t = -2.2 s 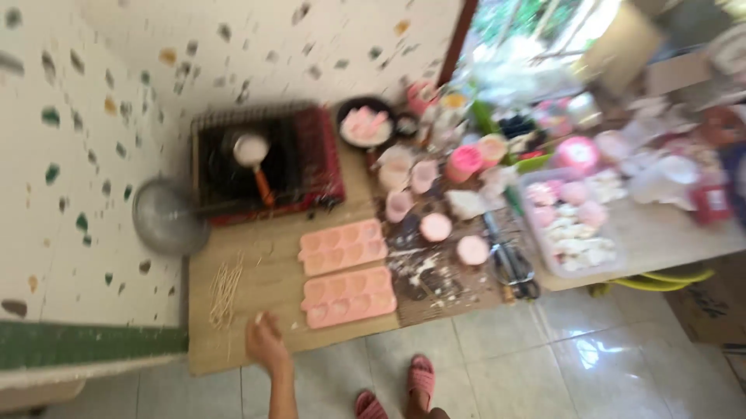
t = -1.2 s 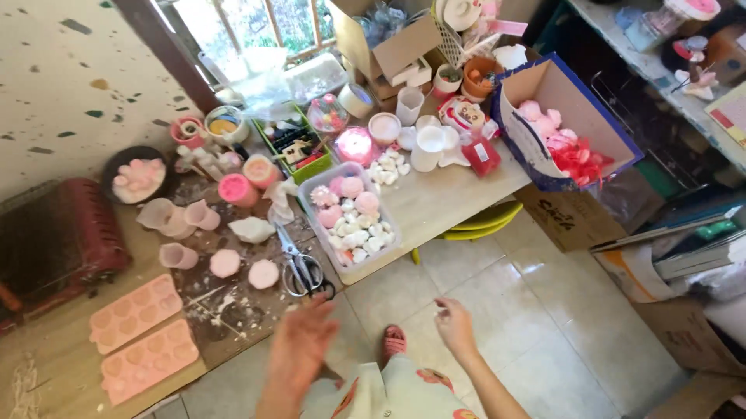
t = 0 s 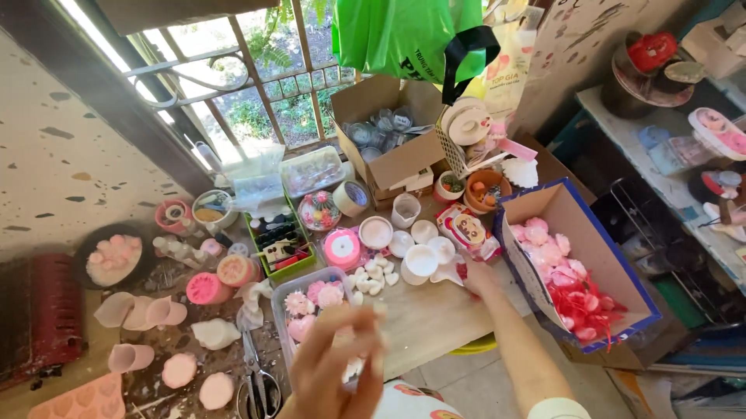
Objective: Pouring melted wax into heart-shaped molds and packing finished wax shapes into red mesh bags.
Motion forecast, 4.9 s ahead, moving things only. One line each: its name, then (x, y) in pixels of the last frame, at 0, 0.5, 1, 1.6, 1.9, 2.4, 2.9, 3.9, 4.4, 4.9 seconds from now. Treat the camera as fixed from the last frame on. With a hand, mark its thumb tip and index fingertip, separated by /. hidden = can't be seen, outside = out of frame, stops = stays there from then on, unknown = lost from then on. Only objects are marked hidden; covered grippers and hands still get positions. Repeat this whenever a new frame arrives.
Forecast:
plastic packet of red mesh bags: (464, 271) (435, 329) (442, 331) (425, 323) (414, 314) (412, 319) stops
red mesh drawstring bag: hidden hidden hidden (474, 298) (474, 294) (385, 309) (343, 313) (267, 337) (278, 326) (331, 300)
white wax heart: hidden hidden hidden hidden hidden hidden hidden hidden (330, 307) (332, 289)
left hand: (373, 354)/(376, 340) (433, 366)/(418, 291) (436, 355)/(433, 304) (426, 348)/(416, 307) (427, 330)/(408, 295) (376, 308)/(376, 309) (338, 323)/(335, 323) (286, 338)/(261, 331) (294, 329)/(269, 321) (347, 297)/(324, 296)
right hand: (468, 280)/(464, 252) (462, 333)/(463, 335) (439, 349)/(449, 322) (490, 308)/(489, 301) (492, 294)/(491, 294) (386, 314)/(392, 292) (357, 313)/(353, 305) (319, 387)/(308, 371) (330, 319)/(328, 303) (335, 295)/(342, 276)

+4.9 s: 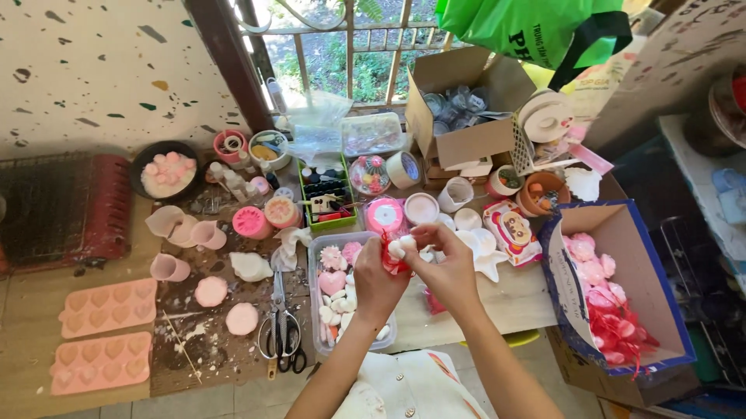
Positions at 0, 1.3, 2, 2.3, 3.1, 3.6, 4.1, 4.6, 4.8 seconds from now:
red mesh drawstring bag: (393, 256) (440, 324) (448, 330) (451, 330) (455, 304) (456, 298) (459, 260) (451, 251) (449, 246)
white wax heart: (402, 246) (457, 275) (464, 287) (467, 285) (483, 290) (465, 274) (462, 246) (450, 244) (446, 239)
left hand: (409, 257)/(388, 250) (438, 274)/(455, 268) (457, 290)/(474, 281) (460, 285)/(474, 277) (442, 256)/(460, 249) (452, 251)/(449, 229) (459, 252)/(458, 237) (442, 225)/(443, 225) (437, 218)/(438, 217)
right hand: (405, 252)/(414, 235) (462, 307)/(469, 287) (473, 281)/(475, 280) (474, 286)/(478, 277) (500, 291)/(488, 282) (467, 286)/(456, 277) (478, 242)/(471, 231) (481, 227)/(470, 221) (478, 233)/(473, 226)

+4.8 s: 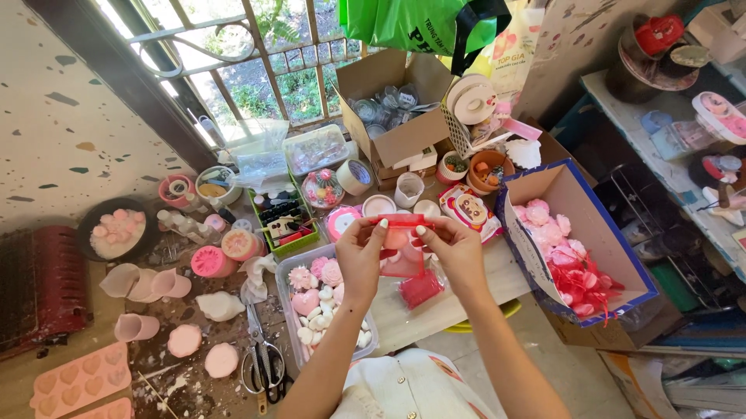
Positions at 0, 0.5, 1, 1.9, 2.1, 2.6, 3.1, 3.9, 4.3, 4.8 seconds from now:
red mesh drawstring bag: (400, 244) (399, 239) (400, 239) (405, 270) (406, 268) (404, 253) (402, 247) (410, 269) (409, 269) (407, 260)
white wax heart: (395, 239) (393, 233) (400, 251) (407, 283) (411, 281) hidden hidden (410, 277) (409, 276) (405, 267)
left hand: (381, 221)/(384, 219) (364, 215)/(373, 221) (354, 214)/(369, 217) (372, 222)/(386, 229) (377, 223)/(391, 228) (405, 242)/(406, 233) (409, 254)/(397, 226) (394, 248)/(404, 243) (405, 249)/(408, 241) (399, 242)/(402, 237)
right hand: (424, 227)/(420, 221) (437, 220)/(430, 215) (457, 222)/(449, 217) (421, 262)/(417, 261) (434, 228)/(428, 229) (415, 236)/(409, 222) (419, 221)/(413, 220) (418, 245)/(412, 244) (416, 240)/(415, 239) (422, 245)/(416, 232)

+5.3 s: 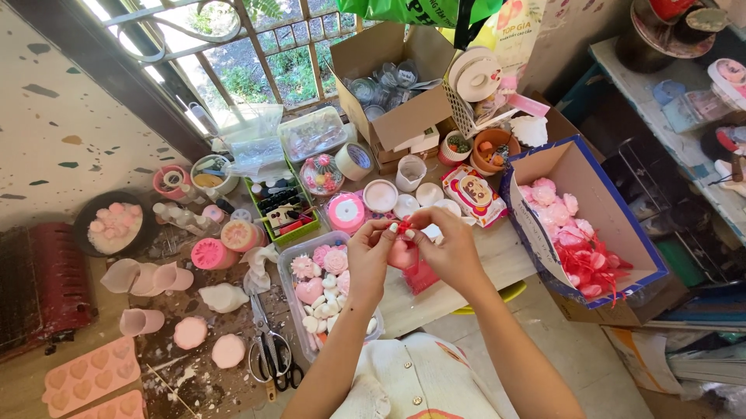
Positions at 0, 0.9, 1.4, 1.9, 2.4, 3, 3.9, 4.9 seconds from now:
red mesh drawstring bag: (403, 247) (401, 254) (398, 251) (393, 249) stops
left hand: (393, 227)/(396, 224) (392, 228)/(395, 227) (389, 226)/(392, 225) (378, 222)/(381, 223) (369, 221)/(371, 224) (367, 223)/(368, 223) (369, 223)/(370, 223) (359, 219)/(361, 224)
right hand: (411, 235)/(413, 224) (413, 244)/(410, 230) (411, 236)/(415, 231) (409, 247)/(418, 242) (413, 253)/(422, 246) (405, 247)/(411, 239) (404, 252)/(406, 240) (427, 248)/(432, 244)

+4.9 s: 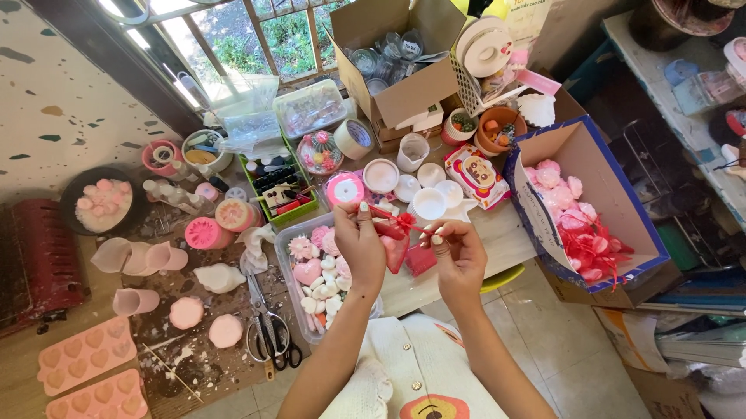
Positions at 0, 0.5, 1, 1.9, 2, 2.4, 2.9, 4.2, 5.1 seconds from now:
left hand: (363, 205)/(364, 209) (364, 207)/(361, 208) (353, 197)/(353, 204) (359, 201)/(356, 205) (359, 201)/(355, 205) (353, 198)/(351, 203) (350, 197)/(349, 204) (288, 243)/(285, 235) (421, 277)/(419, 251)
right hand: (434, 237)/(439, 233) (422, 232)/(415, 227) (418, 244)/(417, 244) (417, 214)/(404, 217) (419, 218)/(409, 223) (414, 238)/(410, 240) (426, 244)/(427, 243) (496, 235)/(499, 230) (454, 252)/(442, 248)

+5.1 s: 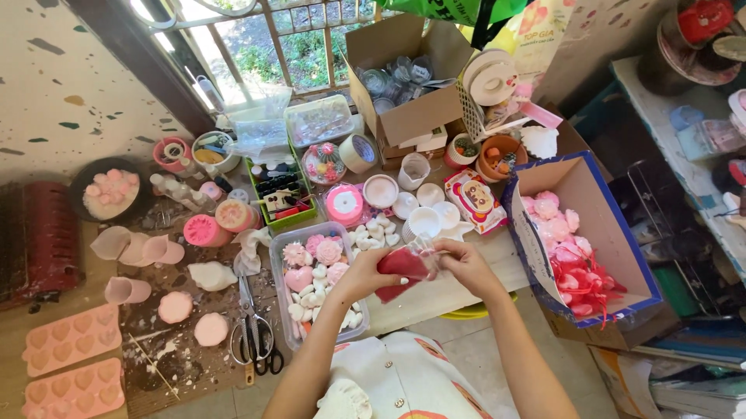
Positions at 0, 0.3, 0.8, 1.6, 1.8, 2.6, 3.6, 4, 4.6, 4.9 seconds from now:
plastic packet of red mesh bags: (404, 269) (409, 268) (414, 268) (382, 256) (382, 256) (382, 256) hidden hidden hidden hidden
red mesh drawstring bag: hidden hidden hidden (402, 244) (342, 231) (308, 253) (408, 249) (411, 247) stops
white wax heart: hidden hidden hidden hidden hidden (340, 299) (417, 225) (416, 234) (411, 242) (408, 240)
left hand: (402, 284)/(403, 259) (411, 281)/(412, 255) (417, 290)/(413, 254) (381, 234)/(393, 242) (334, 226)/(337, 229) (310, 251)/(301, 235) (411, 246)/(414, 231) (404, 222)/(413, 221) (393, 211)/(415, 211) (383, 209)/(403, 200)
right hand: (437, 261)/(426, 257) (422, 269)/(422, 256) (424, 262)/(426, 253) (419, 256)/(414, 250) (386, 262)/(384, 244) (344, 299)/(346, 292) (426, 227)/(429, 222) (427, 228)/(426, 225) (450, 222)/(440, 216) (452, 225)/(444, 227)

